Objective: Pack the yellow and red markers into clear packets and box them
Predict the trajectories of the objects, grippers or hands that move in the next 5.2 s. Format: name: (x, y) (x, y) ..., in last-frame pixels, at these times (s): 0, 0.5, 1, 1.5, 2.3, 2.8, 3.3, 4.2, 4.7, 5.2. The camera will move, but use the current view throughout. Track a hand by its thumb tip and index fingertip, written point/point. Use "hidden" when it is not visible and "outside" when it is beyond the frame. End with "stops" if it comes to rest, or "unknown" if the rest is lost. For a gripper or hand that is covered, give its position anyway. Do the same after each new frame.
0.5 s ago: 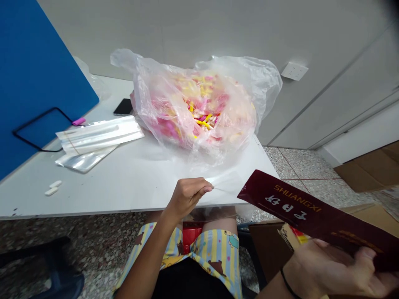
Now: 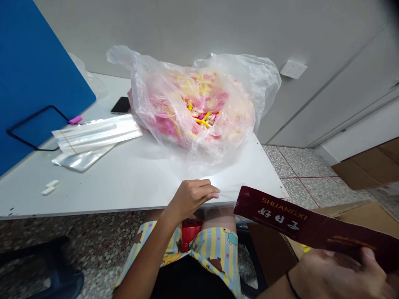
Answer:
maroon printed card: (318, 228) (290, 220) (269, 214) (244, 209) (229, 206) (222, 207) (231, 201) (218, 201) (192, 187) (189, 189)
clear plastic packet: (209, 202) (203, 209) (215, 217) (211, 215) (214, 210) (217, 209) (228, 203) (215, 203) (191, 188) (187, 190)
left hand: (218, 196)/(219, 194) (219, 196)/(226, 190) (224, 199)/(231, 199) (226, 196)/(233, 197) (226, 194)/(231, 196) (225, 193)/(230, 194) (252, 233)/(252, 186) (238, 213)/(246, 182) (212, 193)/(218, 170) (210, 193)/(212, 171)

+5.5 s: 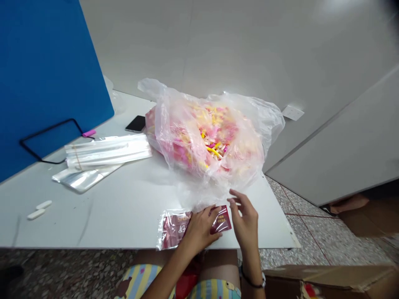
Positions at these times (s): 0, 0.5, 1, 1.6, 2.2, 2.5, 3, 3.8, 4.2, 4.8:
yellow-capped marker: hidden hidden hidden hidden hidden hidden (253, 210) (258, 212) (253, 218) (245, 217)
red-capped marker: hidden hidden hidden hidden (220, 148) (271, 134) (262, 210) (248, 208) stops
right hand: (232, 200)/(230, 191) (208, 151)/(206, 141) (209, 153)/(207, 144) (209, 153)/(205, 148) (217, 148)/(218, 146) (259, 141)/(264, 141) (261, 197)/(262, 199) (258, 204)/(254, 200) (261, 208)/(254, 211) (249, 210)/(250, 216)

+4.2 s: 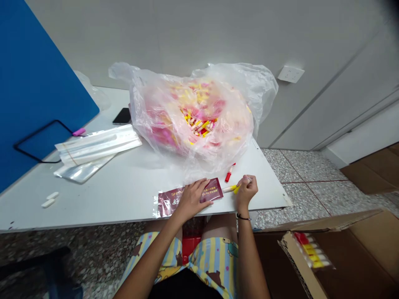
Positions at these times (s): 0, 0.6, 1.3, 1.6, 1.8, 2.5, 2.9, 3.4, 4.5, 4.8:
yellow-capped marker: (240, 186) (232, 186) (248, 186) (249, 188) (247, 186) (230, 176) (225, 175) (222, 176) (219, 188) (217, 187)
right hand: (246, 176)/(242, 180) (234, 179)/(238, 185) (249, 186)/(251, 183) (248, 189)/(249, 182) (249, 184)/(251, 178) (231, 174)/(232, 168) (228, 174)/(228, 168) (226, 176)/(225, 169) (221, 180)/(220, 181) (217, 181)/(218, 178)

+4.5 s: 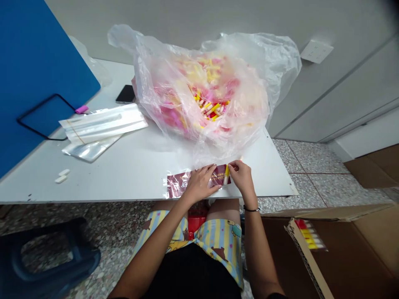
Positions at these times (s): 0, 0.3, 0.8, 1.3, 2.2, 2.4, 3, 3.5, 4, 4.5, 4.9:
maroon printed card: (199, 181) (199, 180) (193, 183) (190, 186) stops
clear plastic packet: (196, 182) (196, 181) (191, 184) (190, 188) stops
left hand: (220, 185)/(217, 166) (218, 181)/(219, 165) (217, 169)/(223, 168) (219, 167)/(221, 171) (216, 169)/(220, 170) (216, 170)/(221, 171) (217, 170)/(222, 171) (216, 170)/(221, 169) (217, 170)/(221, 171) stops
right hand: (230, 166)/(228, 167) (225, 167)/(226, 164) (222, 174)/(223, 165) (221, 174)/(223, 166) (220, 176)/(219, 179) (218, 177)/(221, 176) (223, 179)/(223, 176) (224, 178)/(222, 178) (218, 178)/(221, 175) (220, 175)/(223, 177) (222, 175)/(223, 171)

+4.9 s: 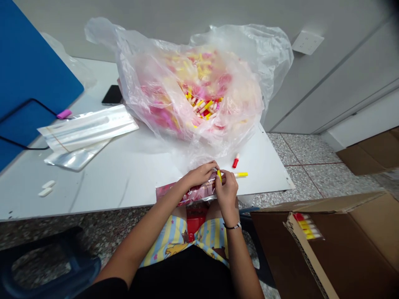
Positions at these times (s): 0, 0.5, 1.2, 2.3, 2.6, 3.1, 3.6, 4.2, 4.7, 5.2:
maroon printed card: (186, 191) (187, 191) (186, 191) (187, 191) (187, 191) (187, 191) (188, 191) (188, 191) (187, 203) (189, 201)
clear plastic packet: (186, 192) (186, 192) (186, 192) (186, 192) (186, 192) (187, 192) (187, 191) (187, 191) (187, 204) (188, 202)
yellow-capped marker: (219, 177) (220, 176) (222, 179) (219, 177) (219, 177) (215, 177) (215, 177) (213, 181) (212, 182) (212, 187)

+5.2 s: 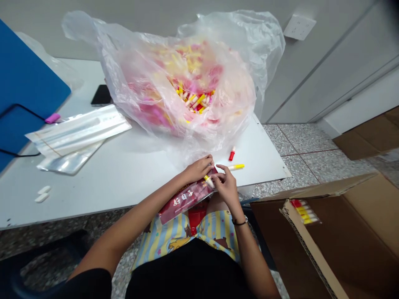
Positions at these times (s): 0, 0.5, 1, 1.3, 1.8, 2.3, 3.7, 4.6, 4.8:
maroon printed card: (187, 196) (185, 185) (185, 186) (183, 186) (184, 185) (186, 184) stops
clear plastic packet: (186, 198) (184, 186) (184, 187) (181, 187) (182, 186) stops
yellow-capped marker: (209, 181) (206, 183) (206, 182) (203, 177) (201, 175) (202, 181) hidden (196, 177) (195, 178)
left hand: (213, 166)/(214, 169) (214, 166)/(214, 167) (211, 180)/(211, 171) (210, 185)/(211, 178) (212, 197)/(218, 176) (204, 188)/(211, 174) (208, 202)/(208, 170) (192, 172)/(197, 165) (195, 168)/(197, 166)
right hand: (215, 176)/(216, 167) (213, 182)/(214, 167) (217, 177)/(217, 168) (217, 178)/(216, 172) (224, 179)/(222, 174) (211, 201)/(215, 180) (212, 200)/(208, 179) (188, 193)/(199, 168) (191, 194)/(198, 170)

